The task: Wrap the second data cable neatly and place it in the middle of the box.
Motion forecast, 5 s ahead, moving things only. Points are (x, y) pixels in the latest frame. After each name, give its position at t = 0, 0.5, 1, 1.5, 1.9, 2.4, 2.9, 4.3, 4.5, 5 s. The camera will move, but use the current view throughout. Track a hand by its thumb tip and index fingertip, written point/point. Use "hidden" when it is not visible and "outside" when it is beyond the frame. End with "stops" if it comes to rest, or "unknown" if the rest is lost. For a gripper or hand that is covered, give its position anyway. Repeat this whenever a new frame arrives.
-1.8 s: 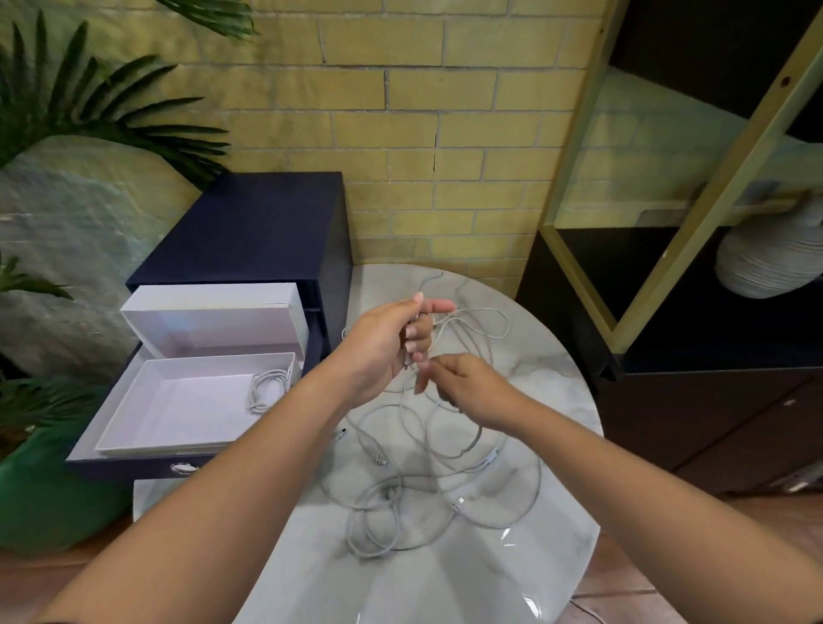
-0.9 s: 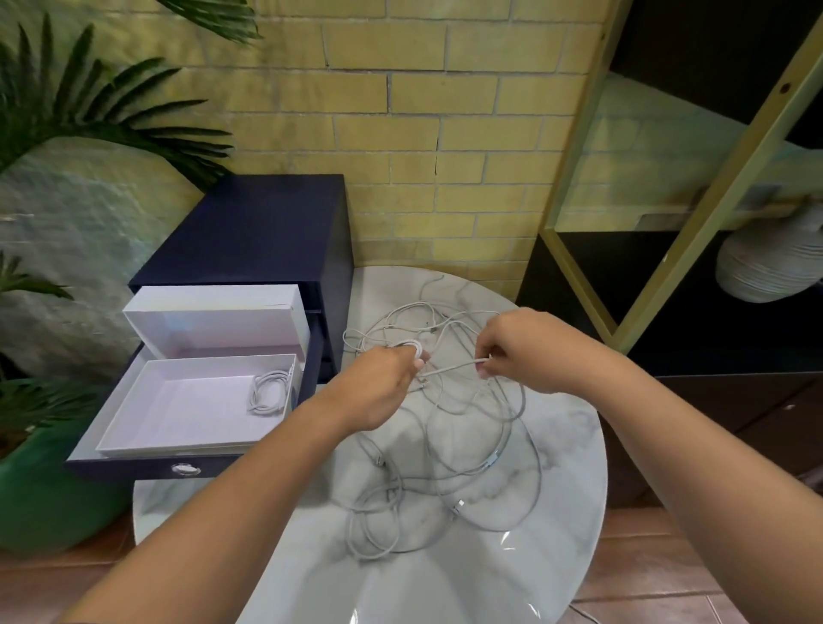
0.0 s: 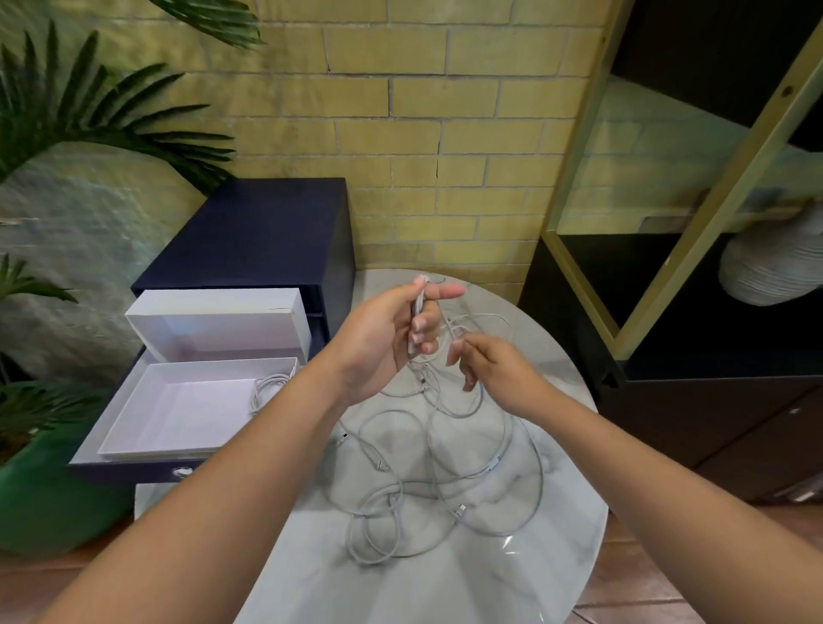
white data cable: (417, 324) (409, 335) (393, 327) (411, 340) (424, 340) (409, 329) (419, 349) (391, 337) (395, 344) (427, 359)
left hand: (425, 282)/(466, 294) (415, 297)/(433, 287) (397, 329)/(397, 346) (415, 342)/(418, 365) (429, 341)/(415, 378) (420, 301)/(432, 341) (426, 322)/(436, 371) (395, 303)/(406, 300) (403, 321)/(412, 317) (433, 355)/(442, 374)
right hand: (453, 338)/(450, 364) (412, 382)/(420, 392) (455, 333)/(455, 337) (459, 301)/(456, 315) (481, 281)/(473, 289) (487, 302)/(477, 298) (498, 273)/(480, 279) (429, 393)/(423, 400) (437, 383)/(435, 392) (444, 352)/(446, 359)

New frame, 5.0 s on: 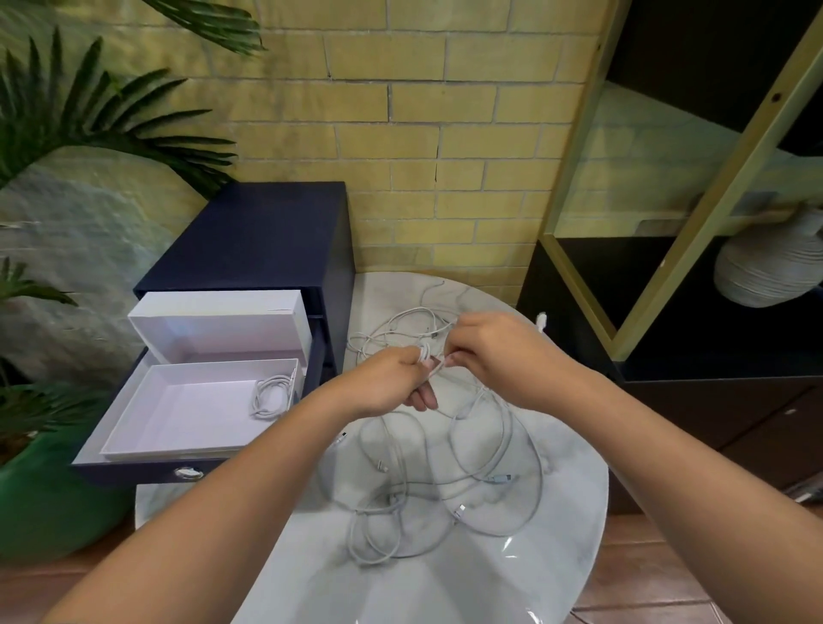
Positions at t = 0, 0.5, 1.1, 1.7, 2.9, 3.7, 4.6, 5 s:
left hand: (433, 355)/(442, 375) (440, 331)/(441, 363) (453, 315)/(423, 370) (429, 313)/(415, 358) (428, 309)/(426, 351) (421, 306)/(417, 342) (439, 334)/(429, 337) (428, 315)/(425, 336)
right hand: (444, 352)/(446, 359) (454, 328)/(454, 321) (460, 309)/(448, 303) (439, 344)/(427, 318) (441, 349)/(436, 327) (436, 343)/(431, 328) (429, 360)/(434, 344) (434, 350)/(446, 332)

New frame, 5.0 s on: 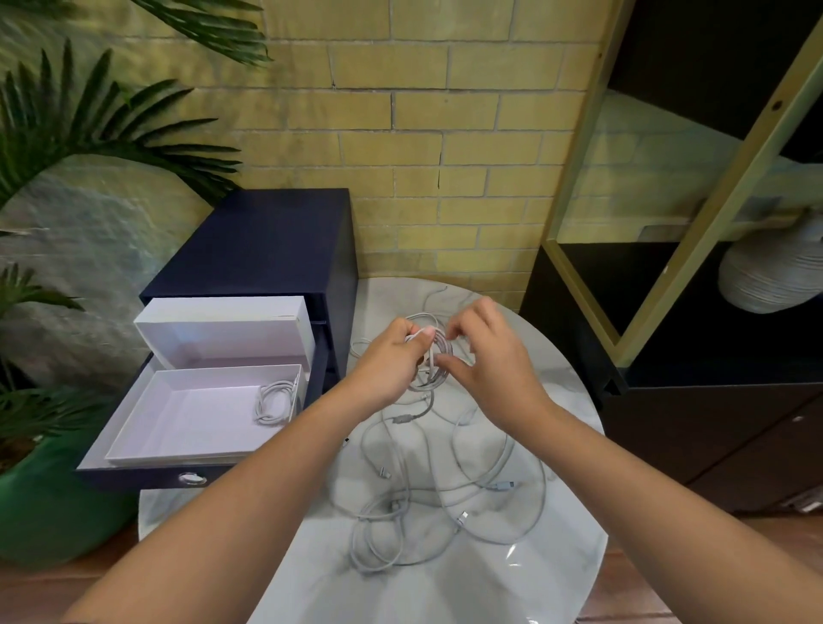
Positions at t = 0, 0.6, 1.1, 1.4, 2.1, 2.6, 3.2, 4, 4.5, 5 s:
white data cable: (431, 356) (423, 350) (429, 359) (423, 352) (418, 351) (421, 354) (425, 358) (418, 360) (424, 373) (428, 368)
left hand: (430, 322)/(427, 342) (423, 320)/(421, 339) (421, 334)/(411, 348) (420, 325)/(410, 342) (423, 326)/(414, 342) (422, 331)/(413, 342) (435, 326)/(424, 347) (414, 329)/(412, 329) (416, 351)/(423, 347) (428, 353)/(413, 366)
right hand: (436, 356)/(448, 339) (429, 357)/(425, 365) (447, 344)/(432, 353) (434, 344)/(424, 362) (429, 359)/(424, 372) (418, 374)/(417, 377) (429, 374)/(434, 379) (433, 364)/(429, 361) (438, 353)/(434, 357) (447, 345)/(440, 343)

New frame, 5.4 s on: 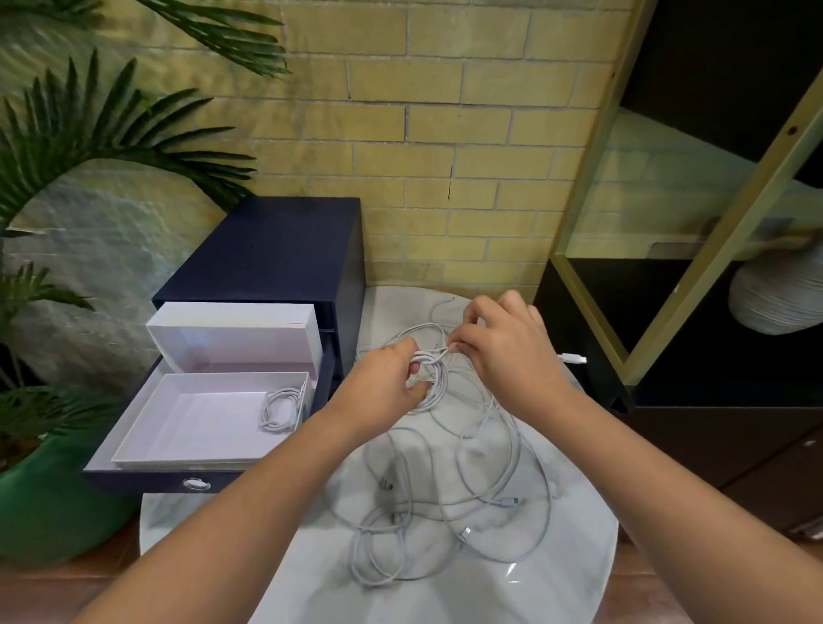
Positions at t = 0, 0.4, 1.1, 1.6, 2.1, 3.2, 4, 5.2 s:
white data cable: (432, 376) (435, 368) (437, 370) (437, 364) (437, 366) (447, 349) (445, 346) (441, 361)
left hand: (425, 376)/(411, 370) (437, 368)/(417, 365) (425, 381)/(425, 372) (448, 377)/(436, 364) (443, 387)/(433, 367) (456, 373)/(450, 341) (446, 361)/(449, 357) (426, 347)/(438, 370)
right hand: (453, 344)/(458, 343) (446, 351)/(448, 362) (439, 367)/(436, 367) (443, 357)/(440, 343) (437, 381)/(439, 354) (444, 356)/(463, 344) (445, 361)/(445, 351) (452, 365)/(448, 377)

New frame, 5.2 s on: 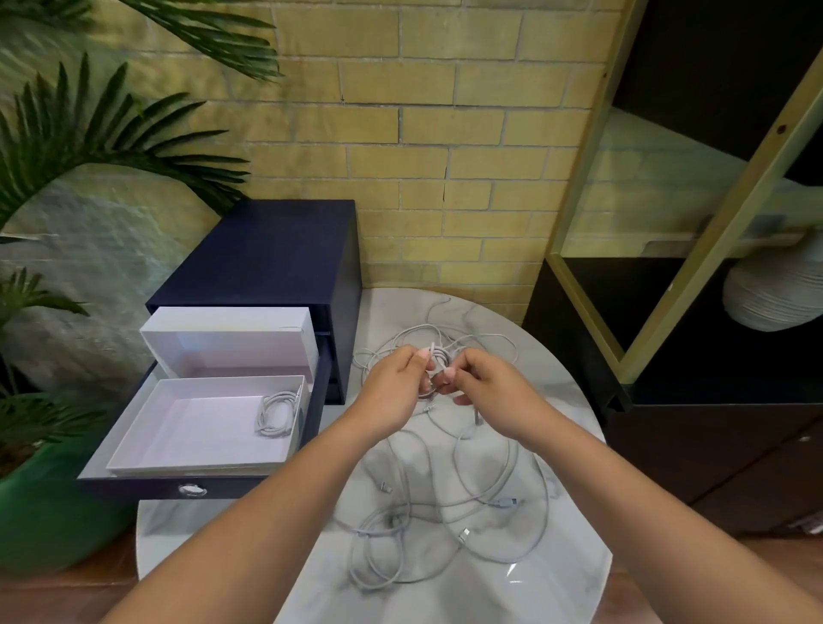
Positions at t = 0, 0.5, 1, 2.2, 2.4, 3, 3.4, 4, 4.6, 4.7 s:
left hand: (422, 349)/(434, 371) (433, 320)/(414, 359) (421, 320)/(431, 358) (422, 357)/(438, 357) (427, 360)/(440, 359) (419, 354)/(425, 356) (418, 344)/(423, 349) (418, 347)/(429, 344) (438, 349)/(451, 361) (434, 348)/(447, 363)
right hand: (448, 367)/(444, 379) (464, 342)/(461, 344) (446, 362)/(445, 329) (439, 354)/(470, 333) (448, 364)/(471, 340) (458, 385)/(448, 355) (465, 360)/(461, 362) (448, 363)/(455, 355) (459, 360)/(452, 352) (460, 362)/(453, 353)

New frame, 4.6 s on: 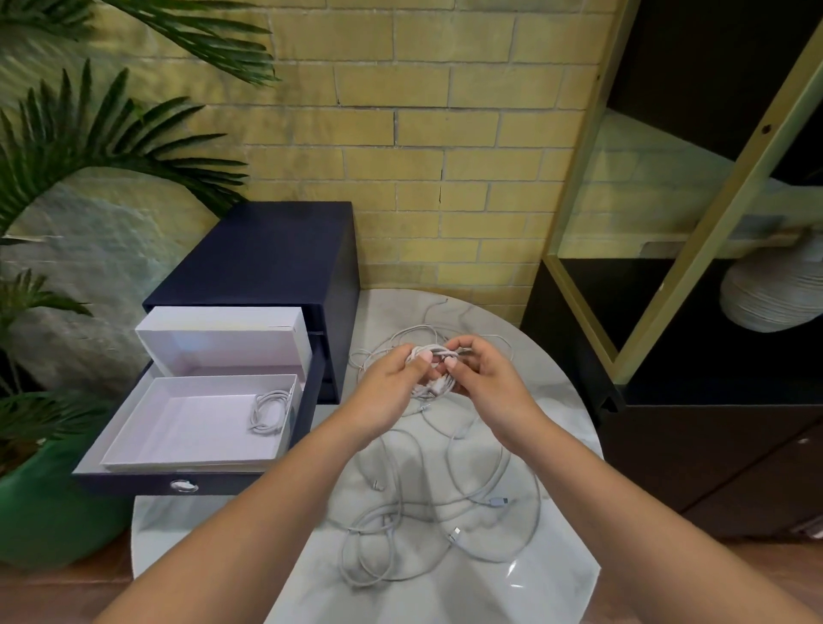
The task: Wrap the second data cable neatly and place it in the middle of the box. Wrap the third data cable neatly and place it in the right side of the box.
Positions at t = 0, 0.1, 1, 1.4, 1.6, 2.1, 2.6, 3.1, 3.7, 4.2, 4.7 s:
white data cable: (432, 369) (433, 371) (344, 388) (261, 391) (252, 393) (249, 408) (274, 402) stops
left hand: (425, 348)/(438, 360) (421, 347)/(435, 362) (335, 368)/(339, 379) (239, 394)/(235, 393) (230, 381)/(235, 384) (236, 385)/(253, 385) (262, 391)/(254, 383) (262, 393)/(260, 387) (255, 378)/(246, 384) (353, 414)/(350, 419) (363, 527)/(370, 518)
right hand: (446, 359)/(439, 351) (447, 361)/(440, 352) (354, 383)/(363, 369) (263, 375)/(264, 367) (244, 384)/(254, 363) (270, 369)/(262, 359) (278, 387)/(279, 379) (281, 390)/(288, 380) (298, 381)/(298, 379) (406, 427)/(401, 425) (448, 503)/(442, 503)

